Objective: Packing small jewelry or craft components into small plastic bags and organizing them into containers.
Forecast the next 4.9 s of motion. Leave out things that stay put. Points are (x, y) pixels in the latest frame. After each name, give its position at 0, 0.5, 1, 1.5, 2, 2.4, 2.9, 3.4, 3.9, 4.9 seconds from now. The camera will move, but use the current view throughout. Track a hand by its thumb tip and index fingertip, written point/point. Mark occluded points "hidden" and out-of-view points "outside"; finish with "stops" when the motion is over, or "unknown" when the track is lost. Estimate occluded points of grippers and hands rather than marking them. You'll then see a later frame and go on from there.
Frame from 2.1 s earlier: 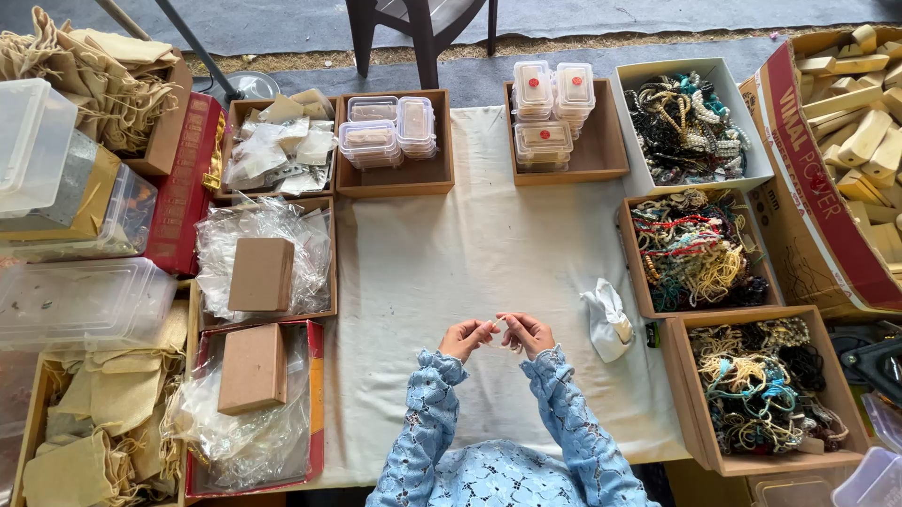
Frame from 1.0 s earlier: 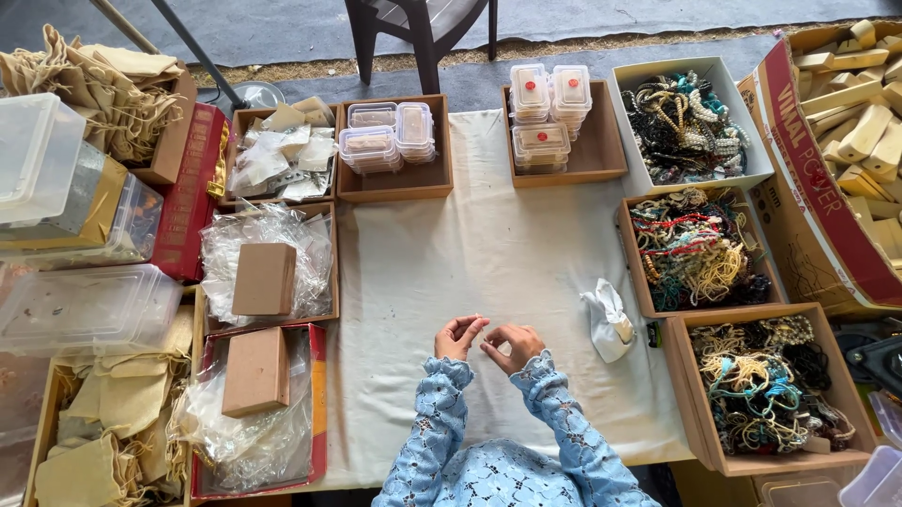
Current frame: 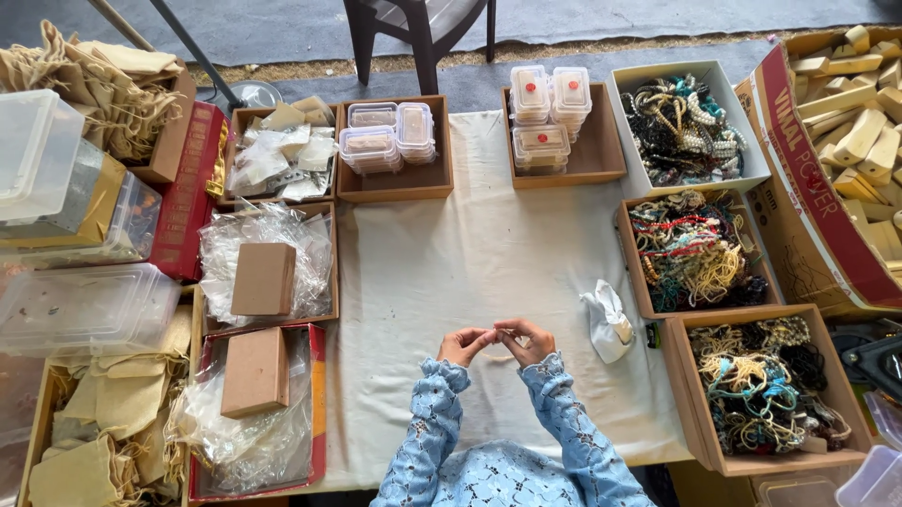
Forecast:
cream beaded strand: (498, 335) (495, 342) (497, 347) (481, 327) (483, 330) (497, 332) (502, 337) (491, 322) (476, 327) (510, 347)
left hand: (491, 334)/(496, 334) (495, 340)/(496, 347) (490, 331)/(497, 332) (479, 320)/(483, 316) (486, 326)/(480, 315) (493, 334)/(493, 327) (496, 336)/(502, 336) (484, 317)/(493, 320) (471, 316)/(475, 312) (502, 342)/(510, 340)
right hand: (498, 334)/(497, 322) (503, 338)/(499, 329) (501, 331)/(494, 329) (487, 347)/(482, 333) (490, 350)/(487, 341) (502, 335)/(500, 325) (506, 332)/(507, 324) (496, 336)/(490, 336) (479, 354)/(478, 339) (514, 331)/(516, 323)

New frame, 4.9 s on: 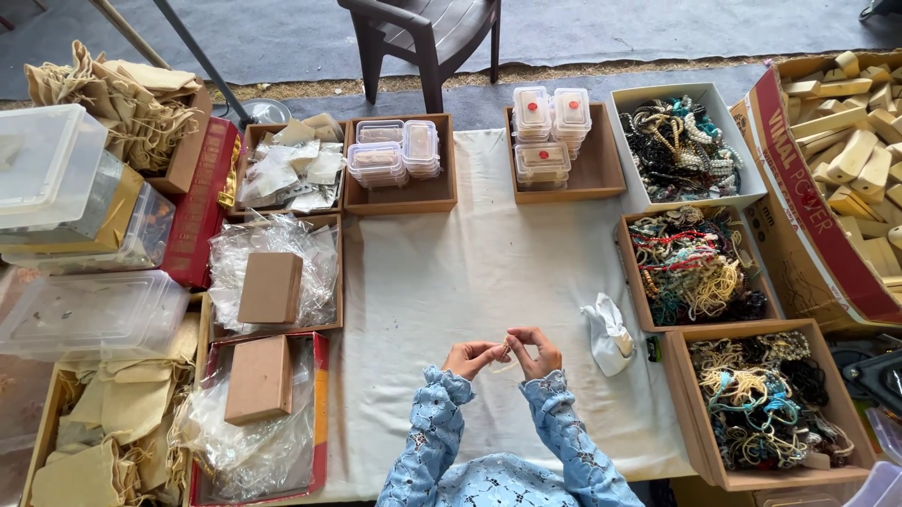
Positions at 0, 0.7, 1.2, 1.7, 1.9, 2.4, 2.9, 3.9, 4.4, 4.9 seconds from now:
cream beaded strand: (506, 353) (481, 326) (472, 331) (502, 344) (503, 342) (490, 333) (475, 332) (486, 329) (488, 336) (494, 335)
left hand: (498, 349)/(507, 347) (472, 323)/(483, 322) (471, 329)/(474, 324) (492, 349)/(499, 348) (496, 353)/(500, 350) (481, 335)/(493, 334) (466, 325)/(477, 325) (485, 332)/(488, 328) (478, 328)/(492, 334) (487, 334)/(494, 337)
right hand: (510, 338)/(513, 330) (487, 355)/(488, 343) (489, 359)/(476, 342) (505, 337)/(510, 327) (505, 338)/(513, 331) (490, 344)/(498, 334) (491, 349)/(485, 335) (501, 341)/(496, 335) (507, 339)/(501, 334) (512, 337)/(508, 333)

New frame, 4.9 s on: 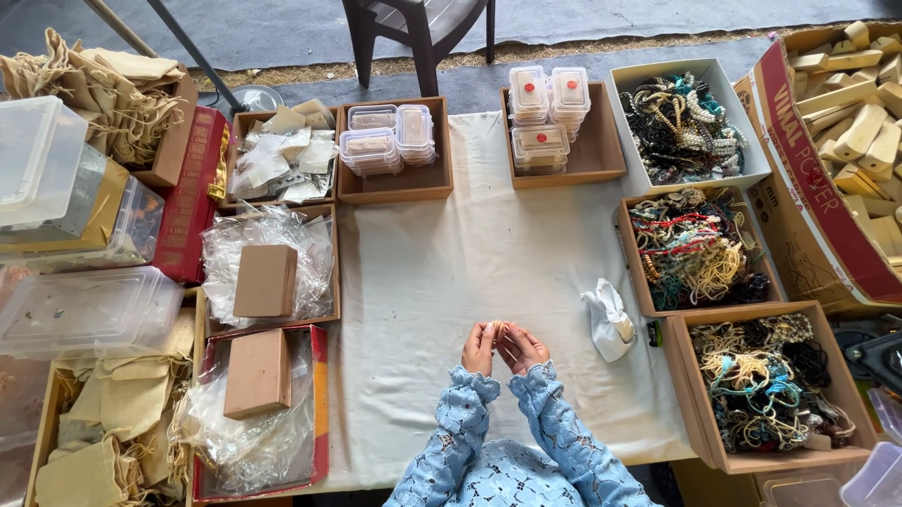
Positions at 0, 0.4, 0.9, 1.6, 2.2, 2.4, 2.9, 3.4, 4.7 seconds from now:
left hand: (489, 325)/(496, 328) (488, 326)/(497, 325) (493, 325)/(498, 325) (499, 330)/(499, 326) (496, 327)/(494, 319) stops

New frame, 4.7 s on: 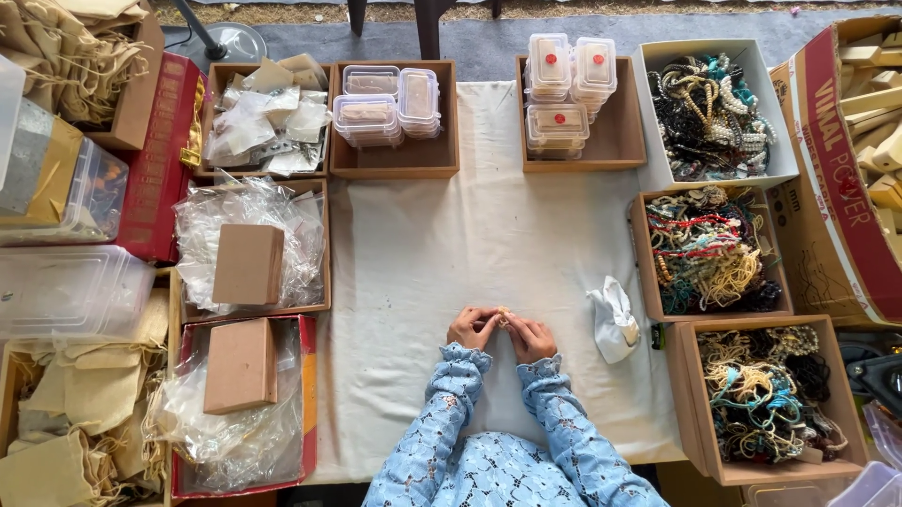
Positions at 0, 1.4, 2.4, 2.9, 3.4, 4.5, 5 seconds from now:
small clear plastic bag: hidden hidden hidden hidden (291, 342) (459, 325) (453, 326)
left hand: (497, 316)/(495, 310) (493, 321)/(489, 317) (283, 384)/(276, 378) (280, 365)/(281, 366) (283, 355)/(275, 358) (492, 337)/(489, 331) (509, 322)/(499, 302)

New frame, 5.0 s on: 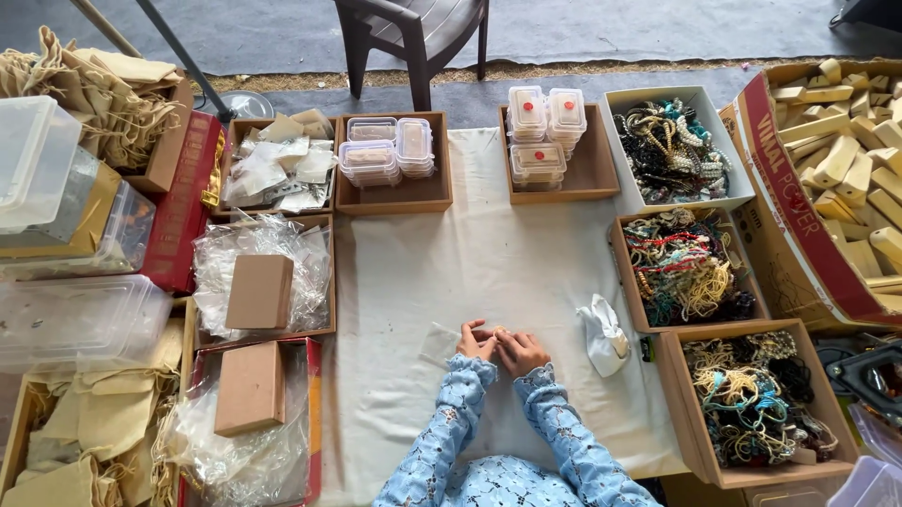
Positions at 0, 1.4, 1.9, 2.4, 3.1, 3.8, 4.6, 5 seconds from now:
small clear plastic bag: (440, 344) (440, 344) (443, 345) (455, 347) (480, 342) (492, 341) stops
left hand: (492, 338)/(482, 319) (494, 334)/(488, 324) (443, 373)/(467, 338) (457, 368)/(471, 330) (490, 362)/(487, 328) (501, 359)/(490, 327) (510, 357)/(501, 327) (511, 353)/(499, 324)

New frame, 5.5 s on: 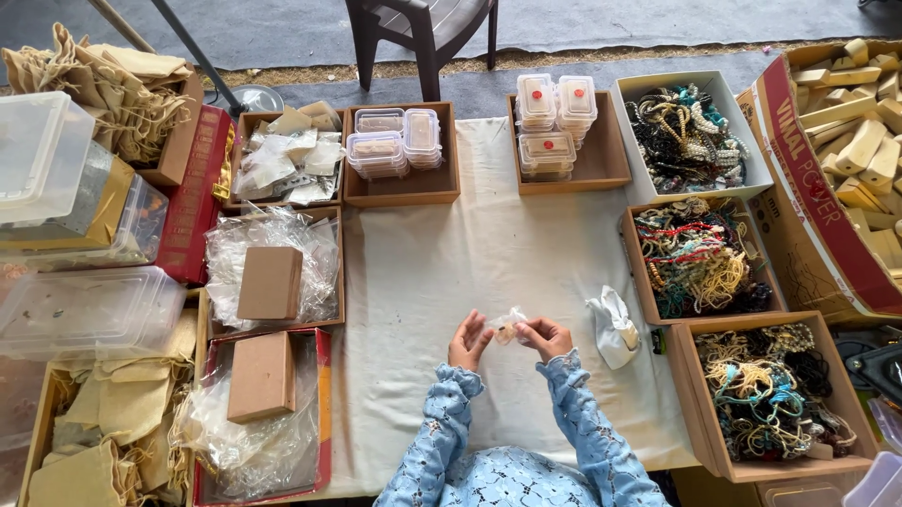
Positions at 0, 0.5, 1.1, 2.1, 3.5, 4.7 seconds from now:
small clear plastic bag: (505, 327) (504, 332) (502, 335) (491, 333) (491, 338) (504, 333)
left hand: (493, 331)/(472, 308) (501, 334)/(498, 324) stops
right hand: (521, 326)/(520, 325) (517, 328)/(515, 324) (509, 331)/(510, 326) (512, 332)/(509, 327) (500, 346)/(502, 329) (511, 336)/(508, 329)

